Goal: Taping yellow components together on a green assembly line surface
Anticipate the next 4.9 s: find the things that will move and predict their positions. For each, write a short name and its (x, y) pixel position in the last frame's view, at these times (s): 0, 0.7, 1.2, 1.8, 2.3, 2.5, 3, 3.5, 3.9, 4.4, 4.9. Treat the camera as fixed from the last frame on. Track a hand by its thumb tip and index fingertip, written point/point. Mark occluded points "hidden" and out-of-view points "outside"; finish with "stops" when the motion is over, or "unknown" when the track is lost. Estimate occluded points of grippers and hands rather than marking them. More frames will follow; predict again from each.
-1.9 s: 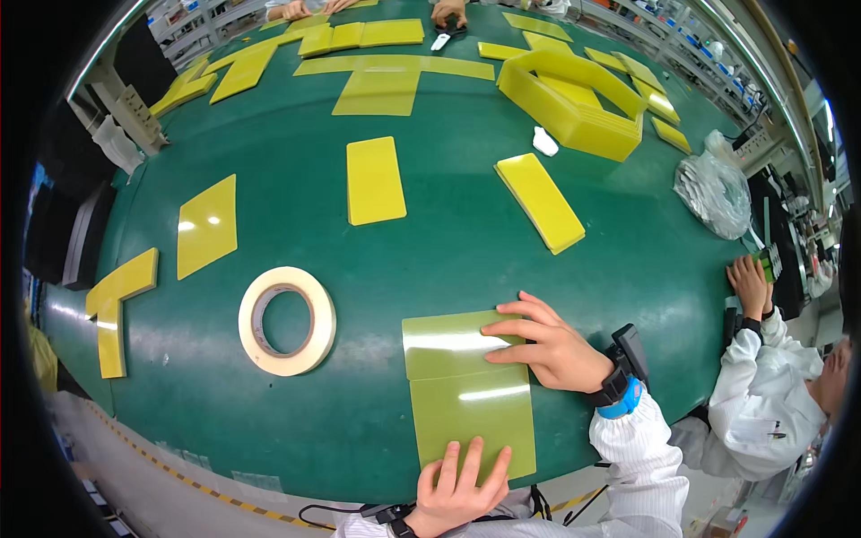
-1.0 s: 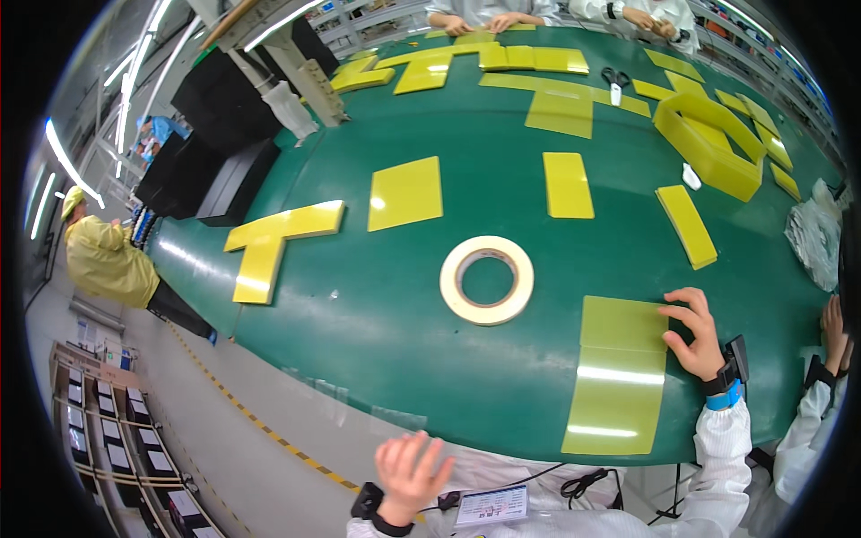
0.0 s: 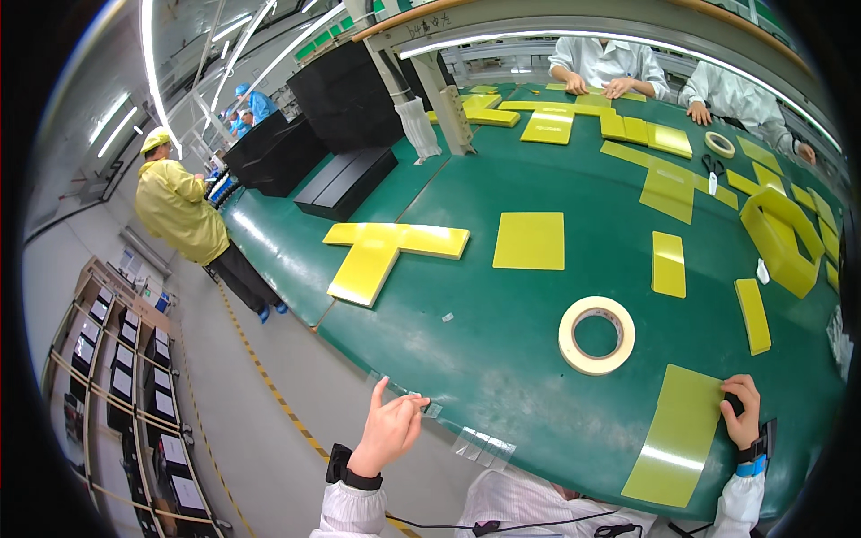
piece of clear tape: (428, 408) (415, 407) (612, 528) (685, 403) (665, 418) (664, 418) (663, 419) (665, 417) (667, 410) (652, 418) (662, 410)
left hand: (417, 412)/(416, 412) (387, 381)/(391, 381) (610, 533)/(575, 510) (652, 459)/(674, 429) (650, 467)/(665, 434) (652, 469)/(665, 435) (661, 470)/(664, 432) (652, 469)/(661, 417) (653, 465)/(651, 414) (653, 450)/(657, 406) (641, 449)/(656, 406)
right hand: (722, 405)/(727, 391) (722, 404)/(728, 390) (639, 531)/(641, 512) (701, 409)/(706, 408) (680, 421)/(684, 423) (679, 423)/(684, 424) (679, 422)/(686, 425) (683, 420)/(697, 417) (680, 431)/(674, 423) (648, 443)/(652, 410) (680, 429)/(672, 417)

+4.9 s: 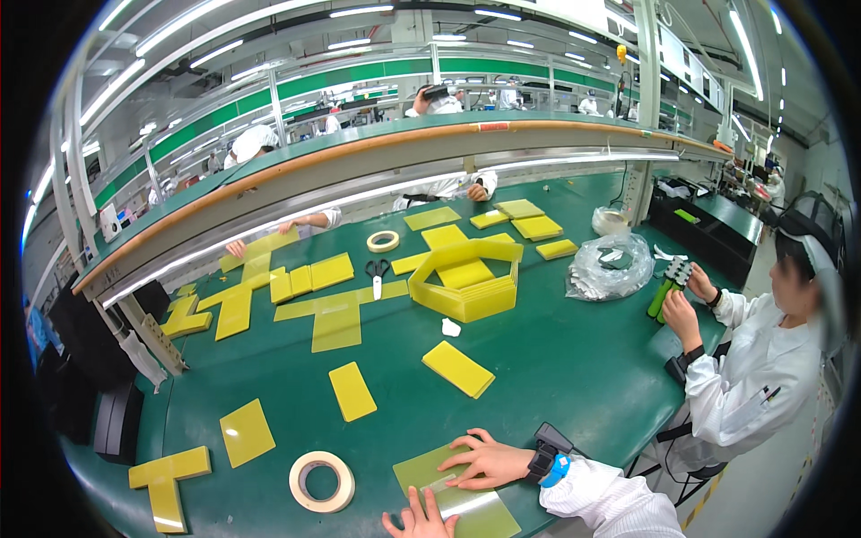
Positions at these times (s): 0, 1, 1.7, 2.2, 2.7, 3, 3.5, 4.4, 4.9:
narrow translucent yellow strip: (459, 369) (453, 366) (456, 363) (456, 366) (495, 449) (497, 462) stops
piece of clear tape: (437, 487) hidden hidden hidden hidden hidden (426, 502) stops
left hand: (452, 519)/(426, 491) (446, 522)/(423, 497) (451, 520)/(426, 496) (450, 523)/(432, 499) (453, 523)/(435, 499) (454, 528)/(437, 502) (459, 532)/(435, 508) unknown
right hand: (464, 488)/(451, 485) (461, 394)/(480, 366) (465, 389)/(480, 362) (466, 390)/(477, 366) (531, 458)/(520, 444) (511, 490)/(497, 481) (500, 487)/(483, 474) (503, 481)/(483, 475) (504, 481)/(484, 476)

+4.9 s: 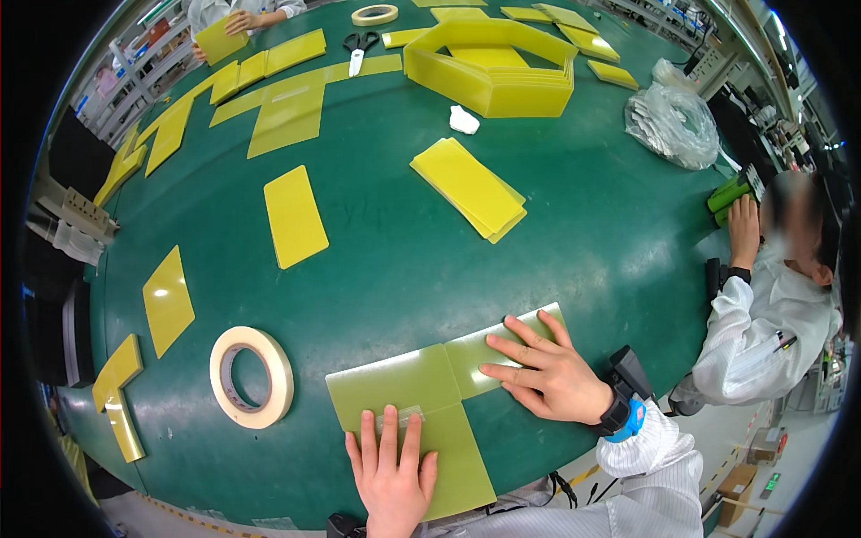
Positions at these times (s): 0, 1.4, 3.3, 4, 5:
piece of clear tape: hidden hidden (303, 522) (481, 453) (444, 308)
left hand: (433, 454)/(415, 417) (429, 451)/(412, 415) (294, 524)/(275, 515) (458, 470)/(432, 455) (513, 421)/(484, 370)
right hand: (511, 383)/(486, 373) (512, 383)/(485, 372) (506, 379)/(501, 365) (487, 443)/(491, 432) (468, 337)/(465, 308)

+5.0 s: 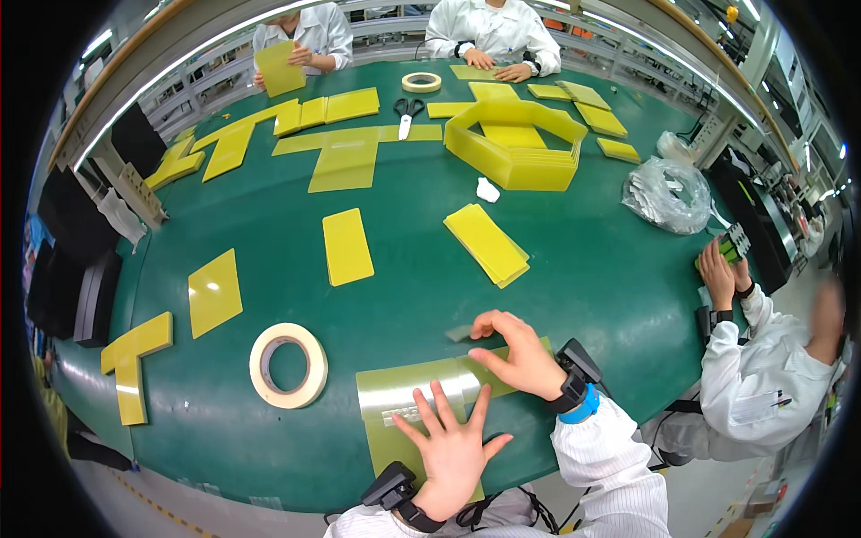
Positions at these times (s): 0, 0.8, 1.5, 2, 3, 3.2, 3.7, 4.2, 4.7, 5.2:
piece of clear tape: (459, 332) (448, 324) (462, 368) (461, 371) (464, 375) (462, 378) hidden hidden hidden hidden
left hand: (506, 438)/(485, 389) (504, 437)/(485, 391) (502, 436)/(483, 391) (503, 435)/(484, 391) (503, 435)/(484, 391) (500, 434)/(479, 391) (484, 434)/(468, 385) (477, 425)/(456, 383) (482, 425)/(462, 385) (491, 425)/(477, 380)
right hand: (475, 357)/(475, 334) (475, 370)/(467, 328) (463, 375)/(468, 369) (464, 376)/(470, 373) (465, 378)/(471, 374) (459, 381)/(471, 374) (452, 373)/(457, 343) (436, 381)/(439, 352) (441, 381)/(438, 347) (454, 344)/(455, 327)

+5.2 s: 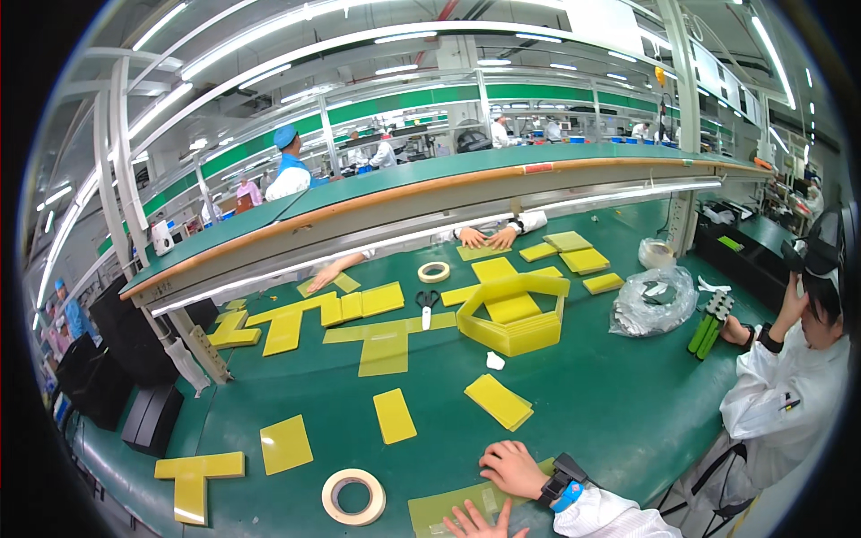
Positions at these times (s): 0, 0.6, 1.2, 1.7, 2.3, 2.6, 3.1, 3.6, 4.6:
medium translucent yellow rectangular sheet: (451, 506) (451, 506) (451, 506) (451, 506) (450, 507) (464, 515) stops
narrow translucent yellow strip: (499, 402) (499, 402) (496, 401) (471, 440) outside outside outside stops
left hand: (523, 532)/(505, 500) (522, 532)/(505, 502) outside/(451, 536) outside outside outside outside stops
right hand: (483, 477)/(482, 465) (509, 438)/(518, 417) (513, 430)/(524, 410) (510, 451)/(509, 439) outside outside outside/(463, 535) stops

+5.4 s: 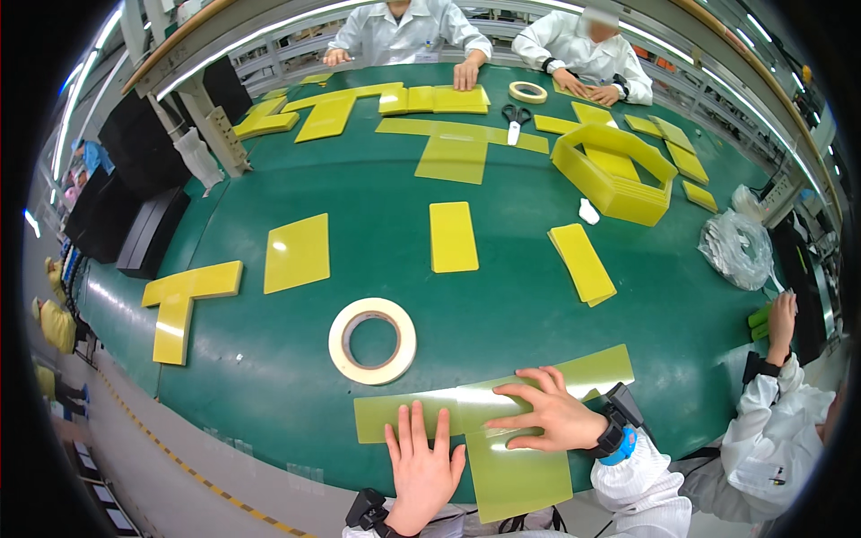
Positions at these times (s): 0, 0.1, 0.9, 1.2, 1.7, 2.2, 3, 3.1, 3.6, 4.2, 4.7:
piece of clear tape: hidden hidden (306, 473) (306, 473) (306, 473) (320, 471) (304, 485) (380, 499) (497, 427) (462, 405) (464, 412)
left hand: (460, 451)/(444, 414) (459, 449)/(443, 413) (267, 467)/(250, 454) (262, 458)/(257, 452) (310, 486)/(293, 469) (327, 482)/(324, 479) (293, 484)/(287, 480) (378, 501)/(358, 492) (464, 472)/(438, 458) (501, 453)/(481, 419) unknown
right hand: (511, 448)/(491, 429) (511, 447)/(490, 427) (530, 413)/(527, 364) (535, 406)/(527, 369) (533, 404)/(524, 370) (534, 405)/(524, 373) (538, 396)/(537, 369) (501, 445)/(492, 432) (516, 405)/(522, 403) (459, 402)/(469, 399) (460, 403)/(470, 399)

